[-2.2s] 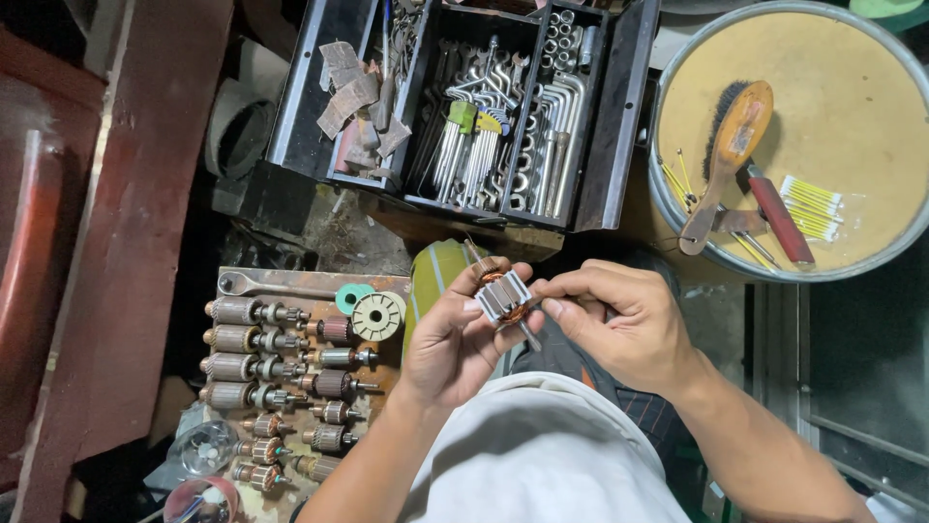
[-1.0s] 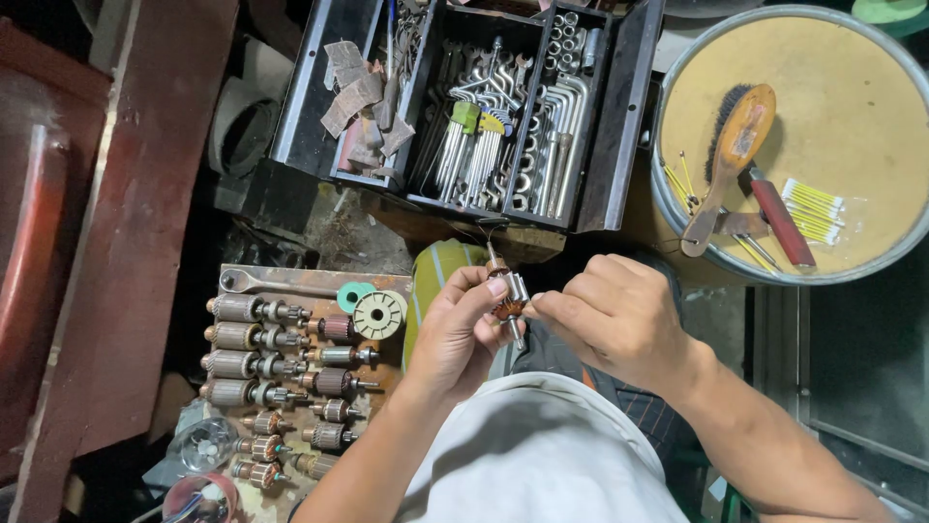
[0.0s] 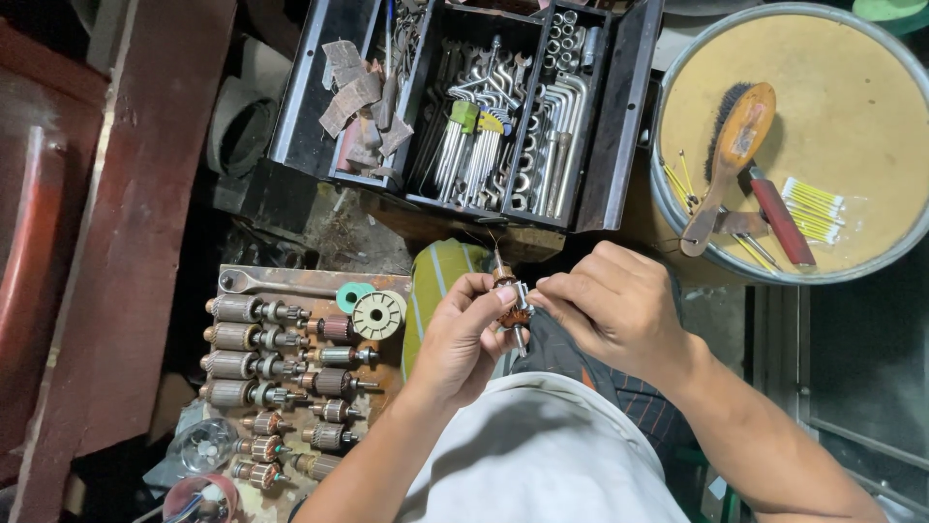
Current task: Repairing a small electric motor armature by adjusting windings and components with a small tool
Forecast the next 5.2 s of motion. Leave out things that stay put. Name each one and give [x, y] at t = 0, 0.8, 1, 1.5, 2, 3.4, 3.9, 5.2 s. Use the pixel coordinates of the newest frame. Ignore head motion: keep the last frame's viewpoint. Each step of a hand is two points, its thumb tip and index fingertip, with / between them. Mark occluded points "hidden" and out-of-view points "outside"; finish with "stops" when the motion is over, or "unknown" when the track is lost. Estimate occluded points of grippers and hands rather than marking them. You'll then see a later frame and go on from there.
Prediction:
left hand: [513, 291]/[501, 286] [525, 317]/[502, 285] [522, 321]/[507, 283] [520, 330]/[517, 279] [501, 328]/[507, 277] [495, 288]/[494, 275] [506, 287]/[493, 281] [524, 323]/[504, 283]
right hand: [539, 283]/[540, 290] [534, 277]/[537, 282] [537, 280]/[546, 283] [551, 279]/[558, 281] [555, 291]/[555, 291] [541, 309]/[533, 314] [533, 297]/[535, 302] [537, 278]/[544, 282]

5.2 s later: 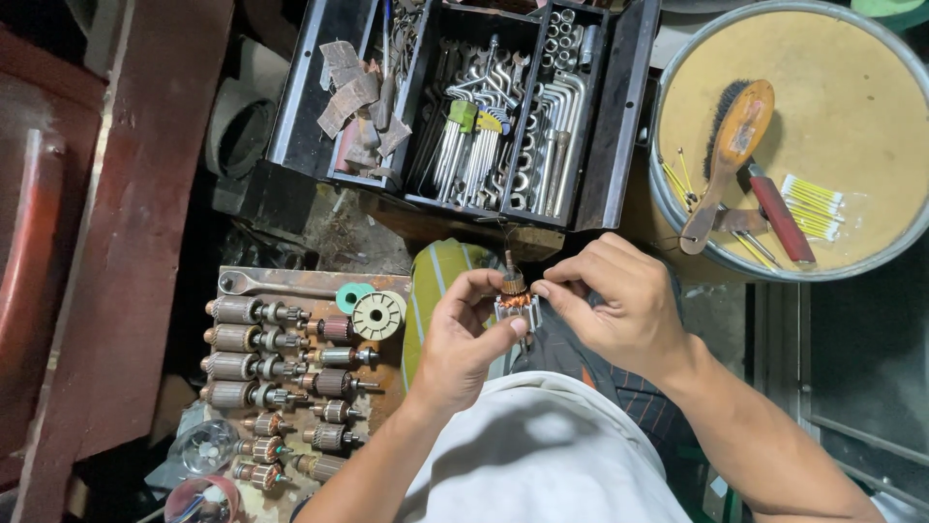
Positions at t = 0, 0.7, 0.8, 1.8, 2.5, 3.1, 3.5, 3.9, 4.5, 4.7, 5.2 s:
small copper-wound motor armature with white slot insulation: [517, 309] [525, 312] [525, 312] [505, 290] [506, 286] [504, 292] [507, 299] [509, 302] [520, 309] stops
left hand: [524, 322]/[503, 283] [518, 331]/[515, 282] [516, 331]/[513, 282] [482, 303]/[502, 260] [484, 295]/[500, 265] [501, 288]/[490, 279] [510, 290]/[494, 283] [518, 299]/[498, 282] [523, 327]/[510, 283] [524, 332]/[514, 284] [514, 335]/[511, 286]
right hand: [536, 277]/[543, 281] [551, 281]/[557, 284] [552, 280]/[557, 286] [554, 301]/[543, 298] [544, 307]/[530, 307] [532, 307]/[535, 312] [534, 291]/[534, 293] [535, 282]/[537, 283] [544, 278]/[549, 284] [547, 274]/[554, 282] [550, 286]/[555, 290]

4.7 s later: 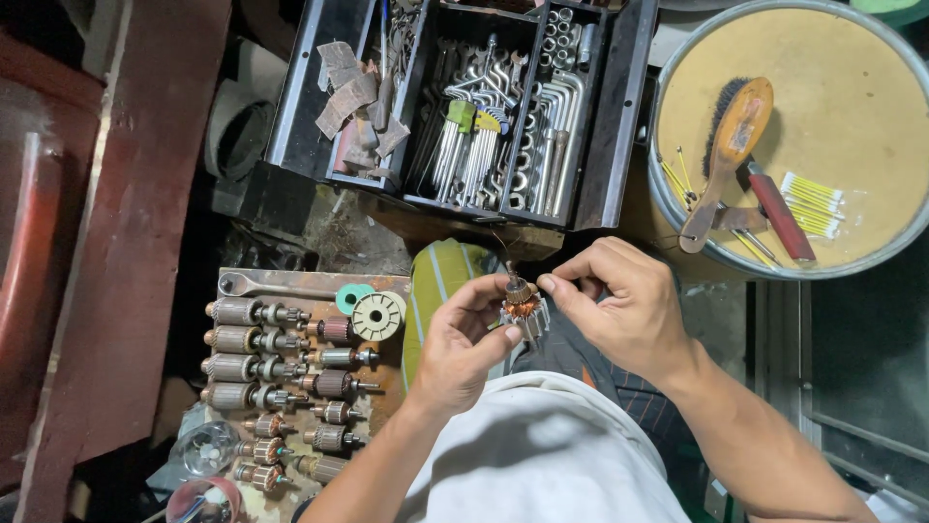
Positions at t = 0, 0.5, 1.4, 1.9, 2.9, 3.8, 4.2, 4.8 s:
small copper-wound motor armature with white slot insulation: [524, 309] [521, 313] [503, 291] [504, 288] [505, 300] [512, 307] stops
left hand: [523, 332]/[513, 285] [513, 335]/[509, 287] [480, 308]/[500, 265] [481, 300]/[495, 269] [510, 292]/[493, 283] [518, 320]/[501, 284] [509, 326]/[509, 280] [499, 335]/[508, 283]
right hand: [545, 275]/[552, 282] [548, 287]/[554, 290] [552, 305]/[538, 303] [545, 304]/[532, 306] [532, 296]/[530, 298] [537, 279]/[538, 280] [540, 280]/[541, 282] [542, 289]/[547, 295]

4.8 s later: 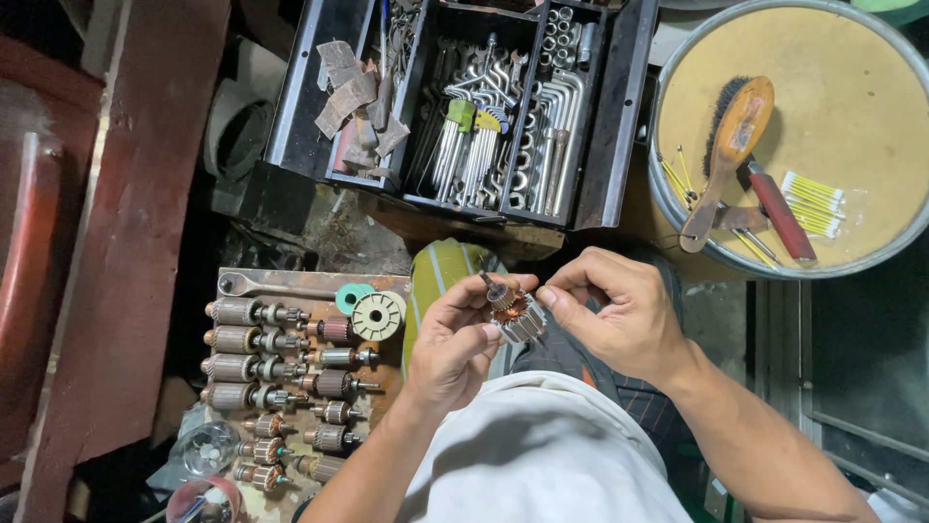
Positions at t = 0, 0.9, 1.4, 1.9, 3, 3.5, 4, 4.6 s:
small copper-wound motor armature with white slot insulation: [515, 312] [502, 292] [502, 285] [503, 288] [516, 303] [520, 307] [519, 297] [496, 296]
left hand: [500, 334]/[508, 282] [479, 307]/[503, 264] [478, 295]/[492, 266] [494, 282]/[486, 277] [527, 301]/[508, 285] [523, 313]/[519, 282] [524, 291]/[524, 273] [492, 294]/[493, 269]
right hand: [543, 288]/[548, 294] [546, 309]/[531, 309] [549, 312]/[532, 311] [534, 299]/[535, 300] [538, 288]/[535, 289] [539, 286]/[536, 287] [546, 290]/[542, 284] [568, 257]/[563, 251]

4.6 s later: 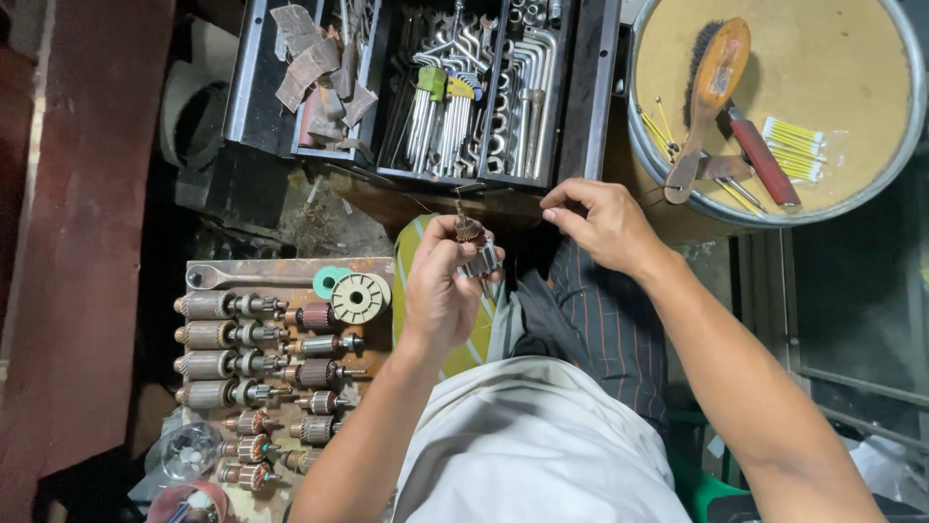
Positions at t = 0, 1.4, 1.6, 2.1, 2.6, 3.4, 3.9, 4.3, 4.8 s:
small copper-wound motor armature with white slot insulation: [478, 253] [301, 285] [311, 280] [318, 269] [339, 277] [366, 289] [385, 281] [394, 265] [364, 198]
left hand: [473, 250]/[472, 226] [283, 289]/[292, 257] [291, 283]/[306, 252] [292, 278]/[312, 244] [315, 283]/[333, 249] [353, 289]/[350, 268] [375, 282]/[369, 264] [381, 263]/[382, 246] [342, 207]/[352, 172]
right hand: [548, 212]/[543, 206] [531, 264]/[554, 266] [559, 256]/[566, 258] [556, 251]/[571, 245] [570, 224]/[571, 222] [550, 246]/[542, 244] [579, 270]/[571, 274] [626, 276]/[618, 284] [657, 228]/[639, 218]

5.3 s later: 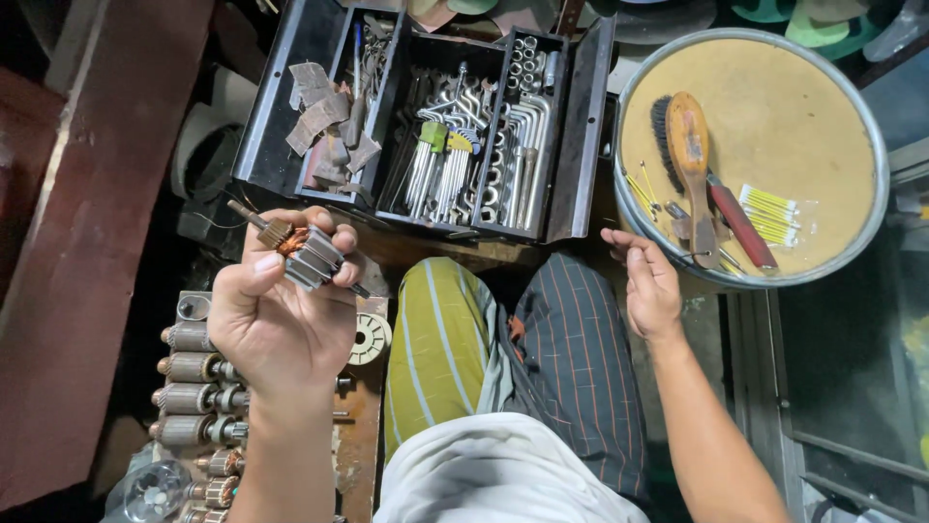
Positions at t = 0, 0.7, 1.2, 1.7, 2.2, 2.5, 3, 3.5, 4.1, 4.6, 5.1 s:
small copper-wound motor armature with white slot insulation: [305, 253] [249, 356] [442, 358] [469, 377] [466, 379] [463, 375] [467, 366] [466, 357] [454, 342] [452, 344] [449, 352]
left hand: [272, 270]/[289, 226] [206, 379]/[229, 320] [426, 357]/[425, 324] [455, 374]/[473, 343] [450, 376]/[480, 344] [450, 376]/[478, 344] [448, 363]/[478, 336] [448, 351]/[474, 324] [435, 334]/[460, 319] [433, 335]/[458, 317] [436, 349]/[454, 325]
right hand: [634, 250]/[616, 237] [578, 375]/[560, 351] [531, 398]/[523, 346] [487, 377]/[491, 366] [491, 365]/[485, 364] [489, 366]/[481, 361] [505, 362]/[490, 359] [500, 364]/[485, 359] [499, 378]/[480, 365] [500, 384]/[481, 371] [496, 402]/[481, 384]

